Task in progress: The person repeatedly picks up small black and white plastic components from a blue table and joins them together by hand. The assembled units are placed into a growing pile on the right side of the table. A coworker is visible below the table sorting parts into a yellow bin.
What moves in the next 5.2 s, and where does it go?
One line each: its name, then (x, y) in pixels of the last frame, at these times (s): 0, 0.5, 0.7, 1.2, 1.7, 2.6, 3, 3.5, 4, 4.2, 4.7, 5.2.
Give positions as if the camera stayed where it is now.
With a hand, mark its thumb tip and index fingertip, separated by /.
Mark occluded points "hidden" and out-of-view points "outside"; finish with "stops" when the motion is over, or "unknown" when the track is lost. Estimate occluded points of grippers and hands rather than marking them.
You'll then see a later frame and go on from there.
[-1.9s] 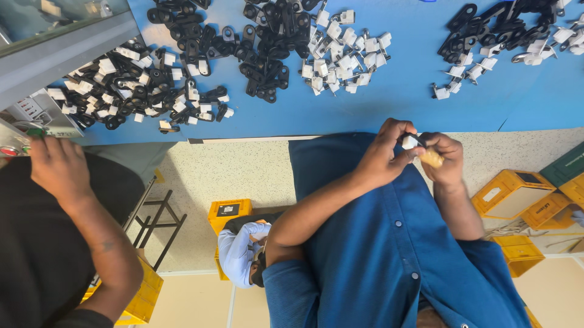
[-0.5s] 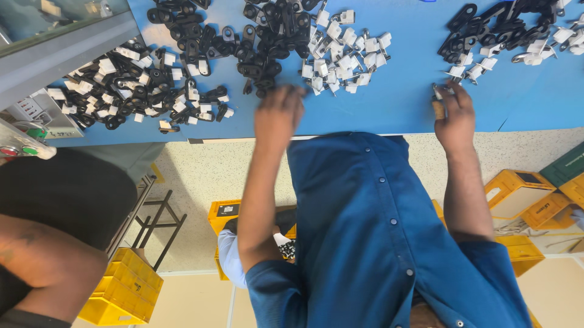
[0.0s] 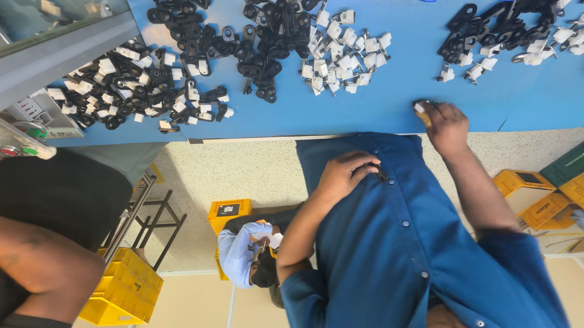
wooden-handled hand tool: (423, 117) (422, 154) (412, 156) (396, 142) (436, 142) (423, 152) (422, 151) (497, 54) (433, 129) (427, 126) (419, 121) (414, 116)
black plastic link: (377, 171) (398, 132) (394, 135) (385, 125) (414, 133) (404, 135) (404, 130) (519, 6) hidden hidden hidden hidden
white plastic block with pin: (420, 108) (406, 142) (399, 144) (388, 128) (418, 135) (401, 137) (395, 132) (510, 16) hidden hidden hidden hidden
white plastic block with pin: (441, 99) (430, 111) (430, 111) (430, 111) (430, 111) (430, 111) (430, 111) (430, 111) (429, 110) (429, 109) (422, 110) (409, 106)
black plastic link: (266, 94) (266, 94) (266, 94) (266, 94) (266, 94) (266, 94) (266, 94) (266, 94) (261, 97) (279, 129) (366, 159) (375, 153)
left hand: (377, 170)/(377, 159) (393, 130)/(389, 121) (390, 134)/(390, 127) (379, 127)/(388, 114) (412, 140)/(421, 118) (404, 145)/(404, 126) (401, 139)/(394, 123) (404, 153)/(393, 136) (271, 106)/(254, 97) (287, 127)/(281, 117) (364, 160)/(359, 150) (370, 152)/(365, 145)
right hand: (430, 122)/(422, 104) (423, 151)/(411, 136) (417, 155)/(404, 137) (391, 131)/(395, 123) (430, 142)/(427, 129) (413, 152)/(405, 145) (415, 145)/(414, 133) (493, 64)/(463, 66) (425, 123)/(432, 114) (422, 122)/(426, 111) (416, 117)/(423, 100) (416, 116)/(409, 101)

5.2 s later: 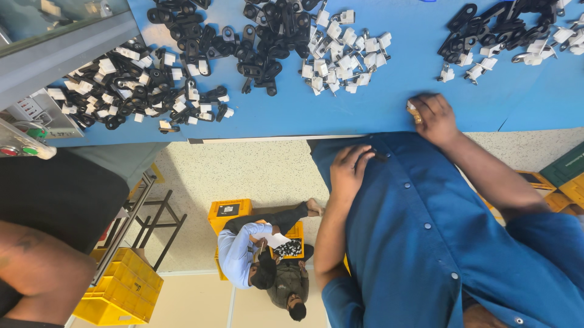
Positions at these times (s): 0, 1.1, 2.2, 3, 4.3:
wooden-handled hand tool: (416, 117) (399, 170) (426, 170) (431, 167) (436, 90)
white plastic block with pin: (411, 107) (389, 156) (410, 160) (407, 147) hidden
black plastic link: (377, 154) (389, 147) (410, 157) (416, 144) hidden
black plastic link: hidden hidden hidden (272, 88) (337, 156)
left hand: (372, 153)/(367, 146) (383, 146)/(383, 142) (408, 165)/(419, 150) (414, 153)/(405, 135) (331, 155)/(335, 147)
right hand: (417, 117)/(411, 101) (395, 163)/(395, 151) (422, 173)/(416, 169) (421, 162)/(423, 154) (432, 84)/(438, 81)

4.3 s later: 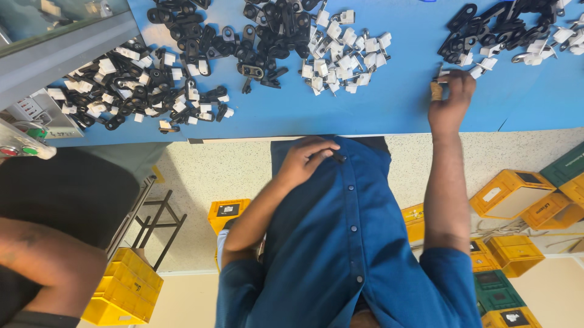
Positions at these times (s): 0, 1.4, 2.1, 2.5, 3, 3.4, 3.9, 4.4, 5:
wooden-handled hand tool: (436, 90) (411, 179) (367, 156) (365, 170) (414, 159) (443, 143) (489, 104) (433, 126) (448, 97)
white plastic block with pin: (443, 75) (396, 170) (364, 139) (355, 158) (390, 145) (417, 136) (459, 116) hidden hidden
black plastic link: (337, 156) (389, 163) (365, 133) (354, 153) (390, 141) (423, 132) (457, 109) hidden hidden
white plastic block with pin: (475, 71) (475, 71) (475, 71) (475, 71) (475, 71) (475, 71) (475, 71) (475, 71) (453, 87)
black plastic link: (270, 83) (270, 83) (270, 83) (270, 83) (270, 83) (270, 83) (270, 83) (271, 84) (334, 159)
left hand: (331, 155)/(335, 146) (387, 160)/(386, 159) (350, 144)/(360, 128) (348, 168)/(362, 147) (394, 153)/(392, 134) (427, 138)/(415, 125) (444, 143)/(425, 125) (278, 94)/(277, 80) (330, 158)/(331, 147)
right hand: (432, 84)/(439, 81) (404, 178)/(399, 167) (366, 139)/(371, 139) (360, 164)/(369, 156) (407, 159)/(399, 146) (434, 139)/(432, 131) (479, 111)/(470, 100) (430, 126)/(424, 118) (444, 89)/(461, 84)

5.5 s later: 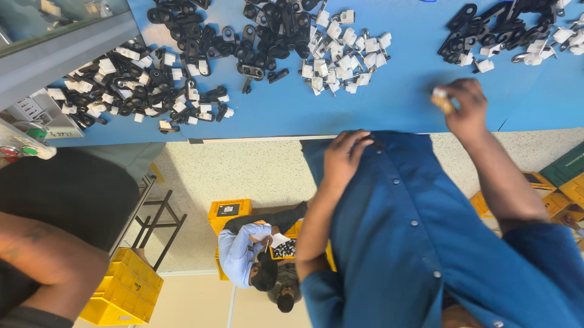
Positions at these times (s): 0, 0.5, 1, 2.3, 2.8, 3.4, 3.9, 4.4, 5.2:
wooden-handled hand tool: (444, 104) (442, 157) (433, 144) (446, 152) (443, 141) (385, 130) (474, 79) (430, 120) (425, 115)
white plastic block with pin: (439, 93) (426, 147) (426, 130) (419, 133) (411, 138) hidden hidden hidden hidden
black plastic link: (372, 138) (424, 136) (425, 125) (425, 130) (418, 133) hidden hidden hidden hidden
white plastic block with pin: (485, 66) (485, 66) (485, 66) (485, 66) (485, 66) (485, 66) (481, 67) (433, 111) (420, 107)
black plastic link: (277, 75) (277, 75) (277, 75) (277, 75) (277, 75) (277, 75) (282, 79) (294, 100) (326, 117)
left hand: (370, 140)/(365, 131) (419, 138)/(414, 131) (422, 130)/(424, 119) (426, 140)/(418, 122) (423, 142)/(407, 130) (289, 93)/(289, 77) (282, 90)/(284, 73) (292, 111)/(292, 96) (321, 117)/(317, 112)
right hand: (433, 99)/(440, 93) (443, 152)/(436, 142) (427, 133)/(433, 126) (438, 153)/(433, 141) (438, 143)/(434, 133) (388, 135)/(371, 126) (473, 71)/(478, 68) (427, 117)/(434, 105) (431, 114)/(421, 102)

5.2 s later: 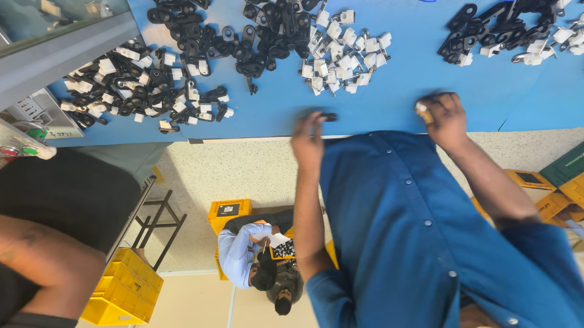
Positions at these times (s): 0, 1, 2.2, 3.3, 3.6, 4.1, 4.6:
wooden-handled hand tool: (425, 115) (396, 142) (438, 166) (380, 127) (412, 109) (378, 86) (418, 112)
white plastic block with pin: (421, 107) (394, 126) (410, 144) hidden hidden hidden hidden
black plastic link: (326, 117) (393, 121) (417, 143) hidden hidden hidden hidden
white plastic block with pin: hidden hidden hidden hidden hidden (377, 67) (418, 101)
left hand: (321, 117)/(318, 112) (384, 124)/(391, 113) (413, 154)/(412, 134) (320, 79)/(315, 68) (327, 103)/(323, 88) (349, 161)/(353, 146) (348, 157)/(349, 147)
right hand: (431, 114)/(421, 102) (392, 127)/(400, 124) (429, 167)/(429, 152) (373, 129)/(367, 123) (402, 110)/(398, 99) (380, 84)/(371, 69) (415, 105)/(420, 97)

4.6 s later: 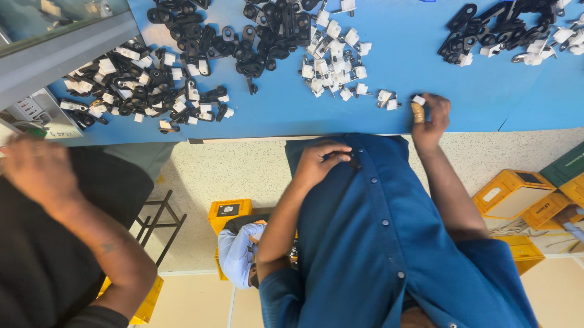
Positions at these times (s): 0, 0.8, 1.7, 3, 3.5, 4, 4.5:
wooden-handled hand tool: (418, 112) (428, 150) (410, 167) (456, 126) (398, 125) (397, 118) (421, 127)
black plastic link: (352, 159) (410, 130) (397, 154) (419, 130) hidden hidden hidden
white plastic block with pin: (418, 100) (416, 138) (398, 158) (422, 136) hidden hidden hidden
white plastic block with pin: (392, 104) (392, 104) (392, 104) (392, 104) (392, 104) (394, 107) (413, 118)
black plastic link: hidden hidden hidden hidden (263, 46) (347, 143) (367, 139)
left hand: (347, 157)/(348, 147) (409, 128)/(412, 125) (393, 164)/(406, 147) (420, 154)/(403, 132) (278, 55)/(267, 42) (345, 142)/(342, 131) (363, 137)/(359, 128)
right hand: (415, 104)/(419, 96) (422, 142)/(422, 132) (403, 164)/(396, 160) (461, 133)/(444, 121) (393, 122)/(393, 113) (397, 116)/(392, 105) (417, 123)/(413, 112)

